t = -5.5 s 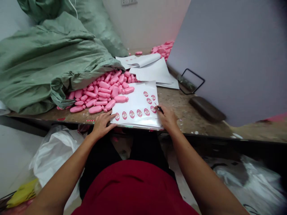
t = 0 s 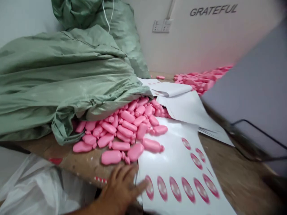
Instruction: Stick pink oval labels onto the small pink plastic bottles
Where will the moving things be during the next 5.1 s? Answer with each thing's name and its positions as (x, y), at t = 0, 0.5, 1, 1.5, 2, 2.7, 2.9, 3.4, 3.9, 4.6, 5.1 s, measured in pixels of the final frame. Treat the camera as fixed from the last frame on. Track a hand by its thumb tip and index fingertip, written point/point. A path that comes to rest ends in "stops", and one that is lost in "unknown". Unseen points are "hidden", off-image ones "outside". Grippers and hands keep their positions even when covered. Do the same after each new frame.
small pink plastic bottle: (135, 152) (135, 152) (135, 152) (135, 152) (135, 152) (135, 152) (135, 152) (138, 144) (150, 167) (150, 191) (145, 152)
small black blade tool: hidden hidden outside (234, 204) outside outside (238, 210) (169, 174) (164, 174) (175, 191) (160, 173)
left hand: (132, 191)/(146, 182) (126, 186)/(143, 172) (138, 206)/(141, 172) (137, 197)/(143, 180) (134, 189)/(144, 177) (139, 197)/(143, 176) (139, 194)/(145, 176) (140, 150)/(137, 141) (152, 168)/(151, 158) (159, 200)/(145, 171) (151, 148)/(145, 142)

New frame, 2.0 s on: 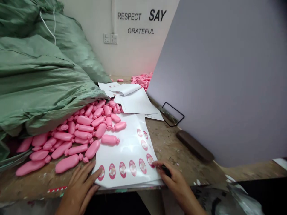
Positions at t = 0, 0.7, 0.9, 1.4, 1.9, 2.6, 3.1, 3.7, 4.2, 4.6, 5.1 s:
small pink plastic bottle: (93, 149) (93, 149) (93, 149) (97, 144) (99, 159) (96, 178) (97, 148) (97, 151) stops
pink oval label: (101, 173) (101, 173) (101, 173) (101, 173) (101, 173) (101, 173) (101, 173) (101, 173) (101, 173) (101, 173) (106, 166)
small black blade tool: (165, 170) (161, 167) (160, 163) (116, 158) (116, 160) (113, 168) (114, 161) (112, 161) (112, 161) (113, 161) (113, 157)
left hand: (94, 185)/(101, 170) (96, 189)/(101, 170) (96, 187)/(102, 169) (98, 149)/(95, 141) (97, 159)/(101, 151) (101, 181)/(96, 164) (99, 143)/(97, 140) (100, 145)/(98, 141) (100, 146)/(98, 142) (99, 145)/(98, 141) (102, 147)/(101, 145)
right hand: (158, 167)/(153, 166) (150, 165)/(150, 161) (150, 161)/(152, 159) (116, 159)/(115, 160) (115, 161)/(112, 160) (103, 173)/(103, 169) (112, 161)/(110, 161) (110, 160)/(109, 163) (110, 159)/(110, 164) (109, 161)/(111, 163) (108, 158)/(114, 161)

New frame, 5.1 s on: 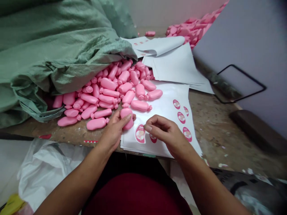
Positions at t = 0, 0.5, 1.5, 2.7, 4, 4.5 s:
small pink plastic bottle: (127, 118) (132, 146) (132, 148) (134, 149) hidden hidden
pink oval label: (140, 134) (136, 152) (135, 152) (137, 153) hidden hidden
small black blade tool: (149, 126) (148, 144) (148, 143) (153, 142) hidden hidden
left hand: (133, 113)/(130, 112) (126, 129)/(137, 128) (127, 135)/(137, 131) (142, 152)/(139, 132) unknown
right hand: (144, 127)/(149, 130) (140, 141)/(134, 133) (139, 142)/(136, 136) (140, 142)/(138, 138) unknown

